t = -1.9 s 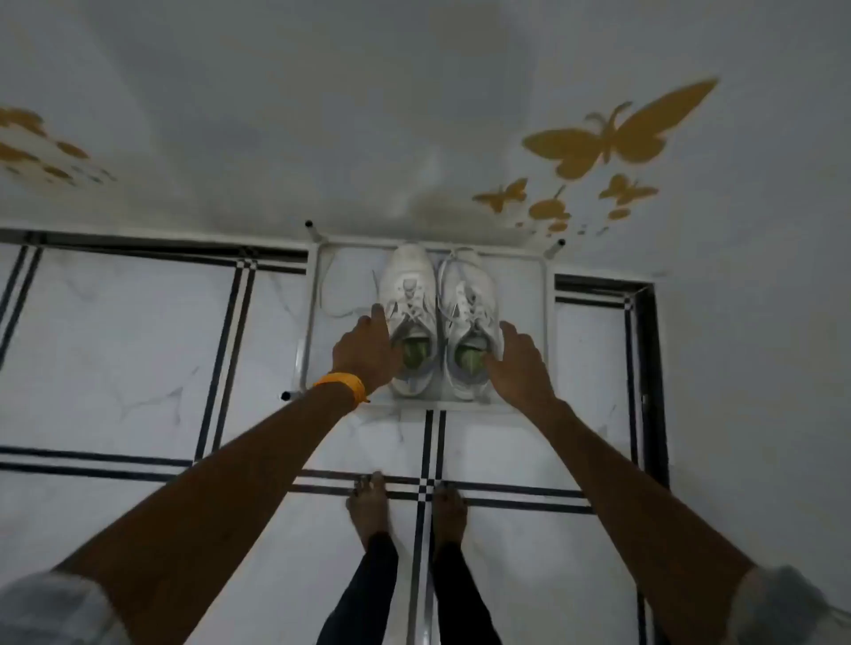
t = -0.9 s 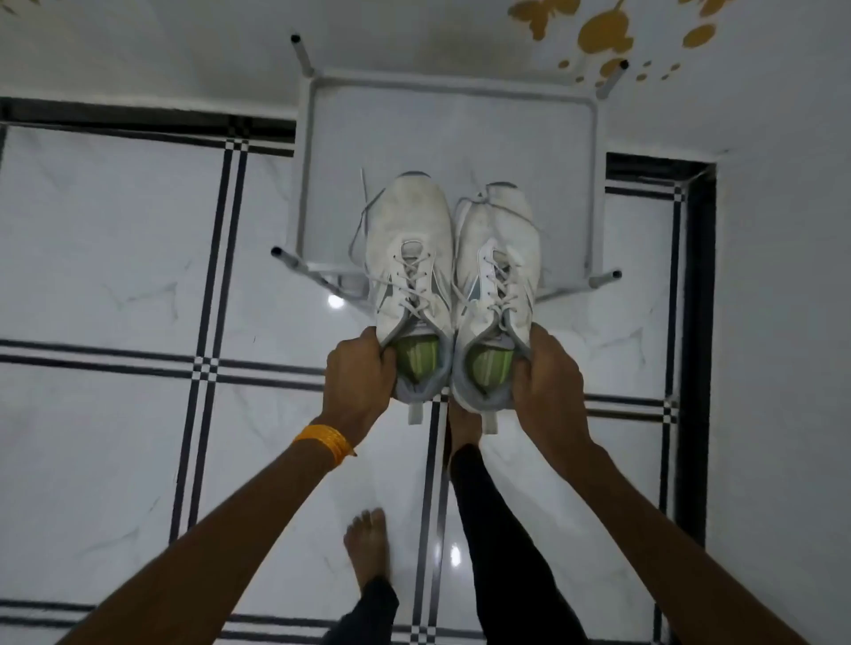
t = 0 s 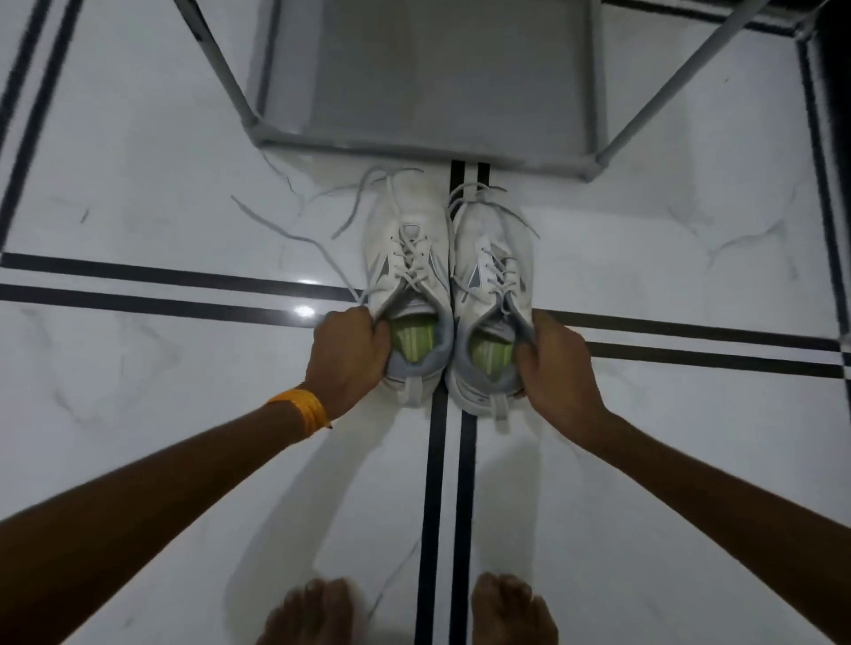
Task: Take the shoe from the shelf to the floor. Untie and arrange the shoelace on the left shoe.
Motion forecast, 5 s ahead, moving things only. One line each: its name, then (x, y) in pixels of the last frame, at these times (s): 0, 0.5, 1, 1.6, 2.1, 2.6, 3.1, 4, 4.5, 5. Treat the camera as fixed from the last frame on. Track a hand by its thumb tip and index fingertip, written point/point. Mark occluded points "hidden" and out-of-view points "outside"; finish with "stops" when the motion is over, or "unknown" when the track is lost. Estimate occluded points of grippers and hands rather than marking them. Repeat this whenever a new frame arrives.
white sneaker with green insole: (411, 282) (414, 307) (411, 310) (413, 320) (412, 347) (408, 344) (406, 360) (409, 338) (409, 335) (412, 302)
white sneaker with green insole: (491, 299) (492, 443) stops
left hand: (383, 310)/(373, 341) (398, 288)/(392, 290) (397, 279)/(379, 293) (410, 288)/(363, 301) (459, 287)/(430, 263) (433, 185)/(429, 227) (432, 264)/(447, 232) (434, 188)/(437, 219) (406, 173)/(389, 180) (292, 264)/(283, 251)
right hand: (524, 337)/(522, 338) (438, 290)/(413, 266) (437, 286)/(443, 293) (432, 299)/(478, 305) (440, 211)/(457, 207) (441, 201)/(443, 205) (480, 94)/(490, 157) (449, 194)/(454, 214) (536, 175)/(519, 208) (552, 291)/(566, 277)

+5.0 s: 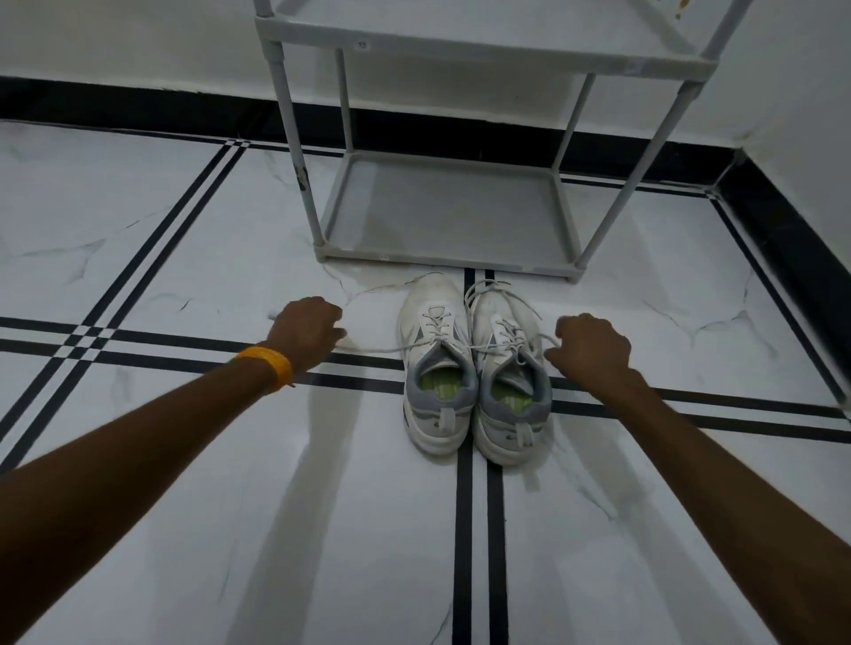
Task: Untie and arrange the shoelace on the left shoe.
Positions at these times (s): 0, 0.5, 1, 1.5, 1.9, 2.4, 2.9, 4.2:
left hand: (341, 328)/(335, 322) (425, 360)/(421, 333) (397, 369)/(421, 334) (415, 329)/(404, 349) (421, 301)/(433, 315) (431, 314)/(442, 309) (435, 324)/(415, 315) (442, 322)/(430, 319)
right hand: (555, 350)/(565, 340) (471, 346)/(468, 348) (480, 365)/(476, 342) (463, 325)/(456, 338) (456, 323)/(444, 313) (444, 329)/(446, 317) (448, 335)/(449, 328) (443, 325)/(436, 315)

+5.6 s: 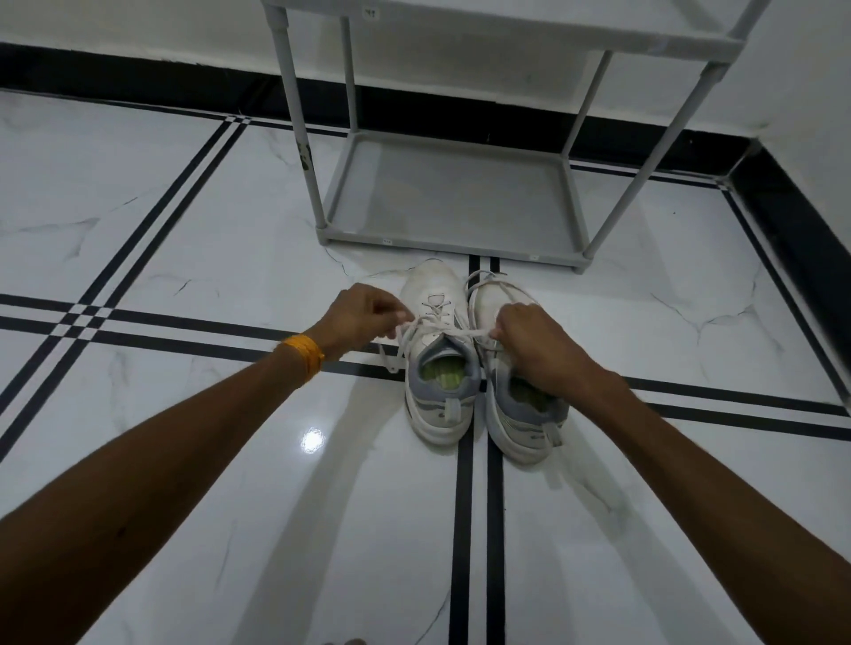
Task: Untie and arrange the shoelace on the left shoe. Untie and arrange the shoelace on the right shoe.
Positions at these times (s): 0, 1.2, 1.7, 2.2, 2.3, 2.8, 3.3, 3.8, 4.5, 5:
white sneaker with green insole: (439, 351) (434, 350) (433, 349) (434, 353) (434, 350) (435, 356) (427, 356) (395, 369) (394, 339) (394, 339)
left hand: (407, 314)/(411, 314) (362, 317)/(367, 325) (353, 316)/(361, 327) (427, 336)/(434, 306) (423, 353)/(430, 317) (423, 327)/(414, 341) (399, 321)/(384, 347) (425, 301)/(418, 288) (468, 342)/(468, 348) (479, 353)/(462, 359)
right hand: (501, 335)/(505, 333) (486, 317)/(495, 329) (496, 324)/(502, 330) (450, 347)/(455, 334) (475, 341)/(470, 336) (474, 347)/(470, 338) (469, 353)/(465, 337) (486, 321)/(486, 297) (513, 353)/(513, 360) (510, 353)/(520, 358)

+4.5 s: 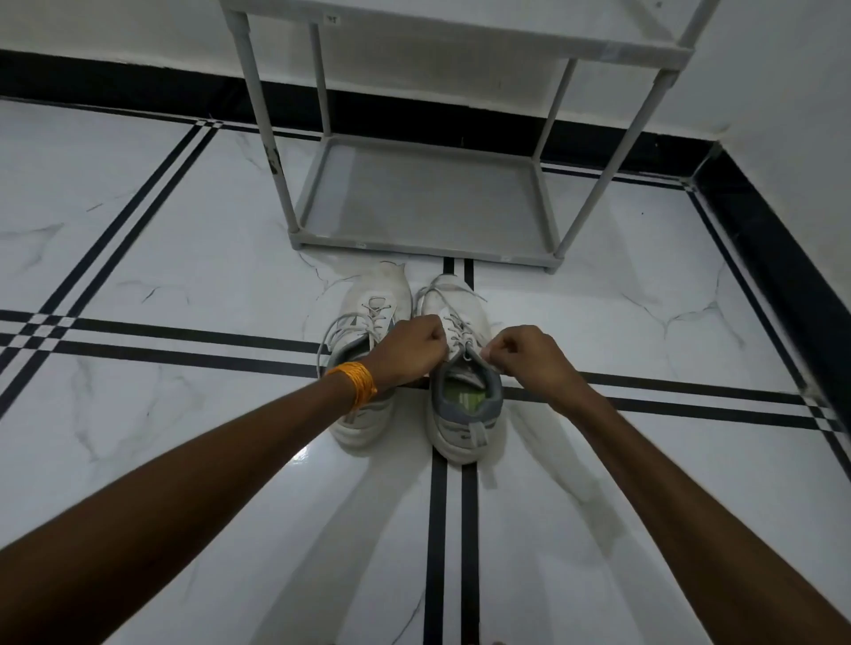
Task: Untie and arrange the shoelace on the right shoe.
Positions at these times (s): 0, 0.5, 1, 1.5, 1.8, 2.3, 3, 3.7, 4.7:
left hand: (440, 344)/(440, 349) (451, 354)/(433, 360) (456, 371)/(431, 362) (495, 335)/(470, 332) (485, 316)/(465, 304) (507, 260)/(488, 303) (469, 302)/(475, 266) (478, 285)/(475, 304) (426, 279)/(422, 274)
right hand: (485, 353)/(485, 360) (482, 353)/(491, 358) (461, 365)/(496, 367) (490, 266)/(510, 287) (472, 259)/(480, 272) (469, 293)/(478, 293) (517, 160)/(500, 169) (509, 267)/(500, 266) (548, 276)/(549, 295)

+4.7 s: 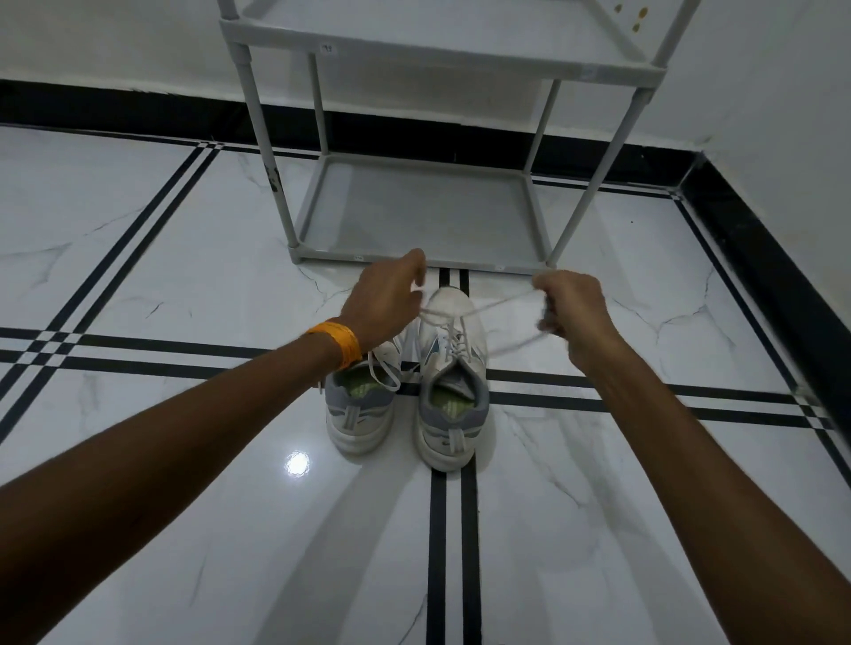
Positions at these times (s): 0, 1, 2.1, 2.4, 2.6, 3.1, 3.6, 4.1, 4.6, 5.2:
left hand: (421, 288)/(418, 283) (431, 361)/(450, 326) (441, 311)/(450, 324) (455, 323)/(461, 322) (458, 333)/(457, 328) (467, 349)/(443, 317) (460, 341)/(445, 338) (455, 338)/(460, 332) (456, 328)/(460, 345) (424, 321)/(434, 319)
right hand: (538, 283)/(540, 300) (487, 359)/(490, 359) (474, 324)/(465, 314) (474, 328)/(467, 320) (470, 329)/(477, 327) (465, 339)/(468, 332) (463, 348)/(452, 331) (467, 336)/(465, 341) (467, 339)/(477, 330) (483, 338)/(496, 347)

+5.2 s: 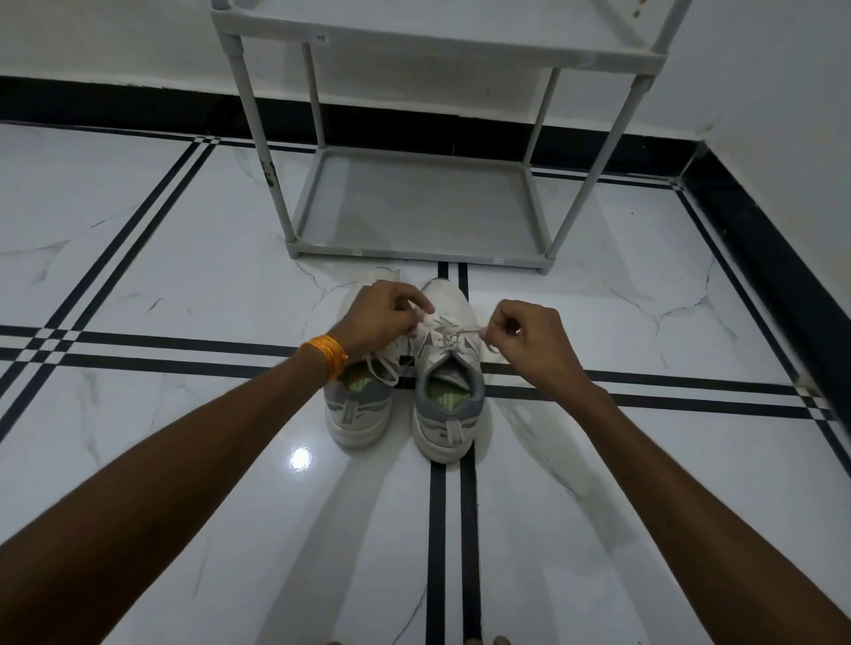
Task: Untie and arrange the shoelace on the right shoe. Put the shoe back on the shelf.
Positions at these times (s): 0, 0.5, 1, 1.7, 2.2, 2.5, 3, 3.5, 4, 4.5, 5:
white sneaker with green insole: (364, 366) (364, 366) (364, 366) (364, 366) (364, 366) (364, 366) (352, 362) (365, 240) hidden hidden outside
white sneaker with green insole: (447, 368) (449, 364) (449, 364) (446, 365) (446, 368) (445, 370) (446, 372) (454, 322) outside outside outside
left hand: (422, 315)/(432, 313) (402, 338)/(405, 336) (407, 340)/(410, 324) (427, 340)/(421, 332) (433, 333)/(419, 338) (426, 337)/(411, 341) (358, 368)/(337, 330) (359, 321)/(350, 318) outside outside outside
right hand: (482, 331)/(495, 340) (520, 367)/(520, 376) (510, 370)/(510, 369) (467, 349)/(474, 358) (499, 383)/(491, 370) (504, 395)/(491, 380) (466, 383)/(483, 360) (487, 341)/(488, 331) outside outside outside

